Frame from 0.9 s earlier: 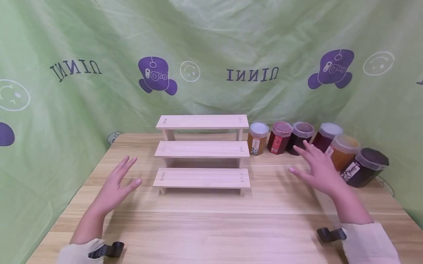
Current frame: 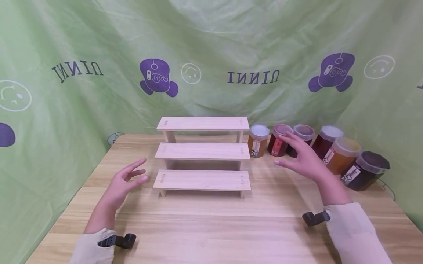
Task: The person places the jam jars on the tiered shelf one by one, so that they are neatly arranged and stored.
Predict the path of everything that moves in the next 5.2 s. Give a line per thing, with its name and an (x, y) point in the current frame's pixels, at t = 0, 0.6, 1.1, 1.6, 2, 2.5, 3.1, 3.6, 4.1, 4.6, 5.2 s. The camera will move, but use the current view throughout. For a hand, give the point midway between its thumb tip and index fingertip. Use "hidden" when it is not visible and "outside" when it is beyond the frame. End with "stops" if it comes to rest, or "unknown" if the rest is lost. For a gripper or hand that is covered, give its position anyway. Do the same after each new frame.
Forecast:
yellow jam jar with white lid: (258, 141) (258, 141) (258, 141) (258, 141) (257, 141) (256, 144) (258, 147) (261, 150) (262, 149) (263, 148) (266, 142)
left hand: (144, 169) (152, 174) (156, 178) stops
right hand: (278, 149) (270, 142) (263, 137) (256, 132) (258, 132) (257, 135) (259, 139) (262, 141) (264, 140) (264, 137) (267, 131)

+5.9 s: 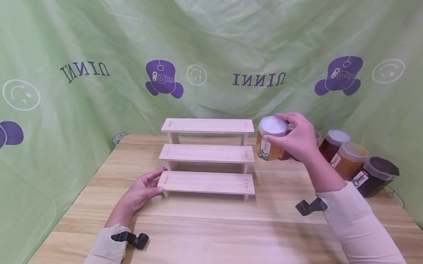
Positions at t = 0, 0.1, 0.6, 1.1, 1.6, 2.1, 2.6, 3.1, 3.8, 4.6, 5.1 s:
yellow jam jar with white lid: (270, 139) (270, 138) (263, 135) (251, 135) (240, 137) (229, 137) (219, 137) (211, 133) (198, 120) (189, 114) (186, 110)
right hand: (271, 126) (271, 125) (264, 122) (251, 122) (239, 123) (227, 125) (216, 125) (207, 119) (194, 105) (185, 99) (185, 95)

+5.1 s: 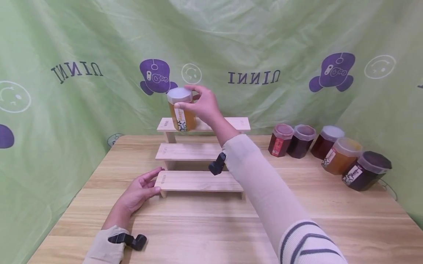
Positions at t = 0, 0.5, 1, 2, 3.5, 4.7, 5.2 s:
right hand: (180, 94) (180, 94) (188, 99) (199, 115) (227, 139) (259, 143) (270, 141)

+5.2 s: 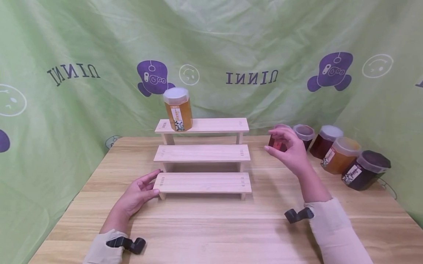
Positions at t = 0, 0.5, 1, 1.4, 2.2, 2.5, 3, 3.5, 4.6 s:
red jam jar with red label: (280, 141) (280, 141) (280, 141) (280, 141) (279, 140) (278, 141) (272, 144) (271, 146) (272, 152)
right hand: (269, 141) (275, 137) (281, 134) (283, 130) (281, 132) (282, 131) (274, 134) (272, 136) (275, 142)

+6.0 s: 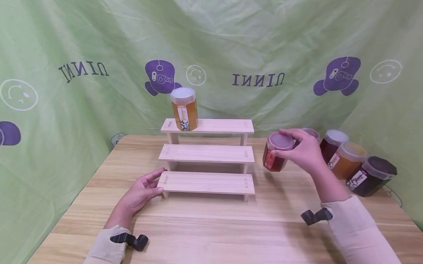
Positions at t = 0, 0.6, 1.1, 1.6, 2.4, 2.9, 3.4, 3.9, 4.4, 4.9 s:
red jam jar with red label: (278, 152) (277, 142) (274, 134) (270, 126) (256, 116) (245, 114) (238, 113) (235, 111) stops
right hand: (277, 141) (277, 131) (273, 122) (268, 113) (254, 101) (242, 99) (235, 98) (233, 96) (231, 95) (235, 95)

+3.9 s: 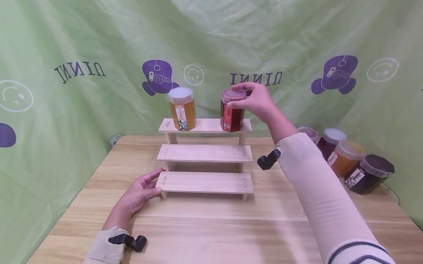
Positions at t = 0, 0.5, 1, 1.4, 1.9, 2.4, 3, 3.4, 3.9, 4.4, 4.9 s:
right hand: (231, 95) (229, 94) (233, 94) (238, 98) (244, 109) (251, 117) (263, 128) (271, 134) (280, 138) (289, 140) (298, 140)

